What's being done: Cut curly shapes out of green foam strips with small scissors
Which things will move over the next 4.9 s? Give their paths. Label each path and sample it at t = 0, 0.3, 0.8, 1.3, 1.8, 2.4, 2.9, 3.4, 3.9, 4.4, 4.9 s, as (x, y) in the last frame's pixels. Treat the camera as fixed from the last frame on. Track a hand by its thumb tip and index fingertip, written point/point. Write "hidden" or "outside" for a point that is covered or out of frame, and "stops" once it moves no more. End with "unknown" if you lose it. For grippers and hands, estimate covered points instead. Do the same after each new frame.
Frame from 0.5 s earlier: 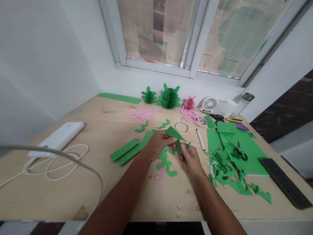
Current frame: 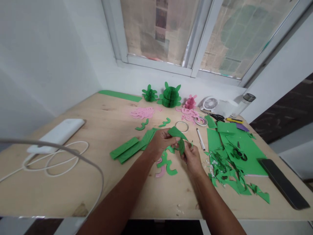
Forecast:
small scissors: (184, 150) (181, 147) (183, 145) (184, 145) (185, 144) (185, 143) (185, 144) (185, 146) (186, 153) (185, 156) (185, 156)
left hand: (181, 140)/(178, 141) (183, 139)/(178, 142) (186, 141)/(180, 141) (186, 140)/(182, 141) (187, 140)/(186, 137) (187, 141)/(186, 138) (187, 141)/(187, 139) (187, 139)/(185, 141) (186, 140)/(182, 142) (182, 141)/(180, 143) (183, 140)/(180, 143)
right hand: (183, 141)/(179, 152) (182, 143)/(184, 153) (185, 141)/(185, 153) (185, 142)/(184, 152) (184, 142)/(185, 152) (184, 142)/(183, 151) (185, 142)/(184, 152) (186, 141)/(186, 155) (187, 142)/(185, 156) (185, 143)/(184, 155) (185, 142)/(180, 152)

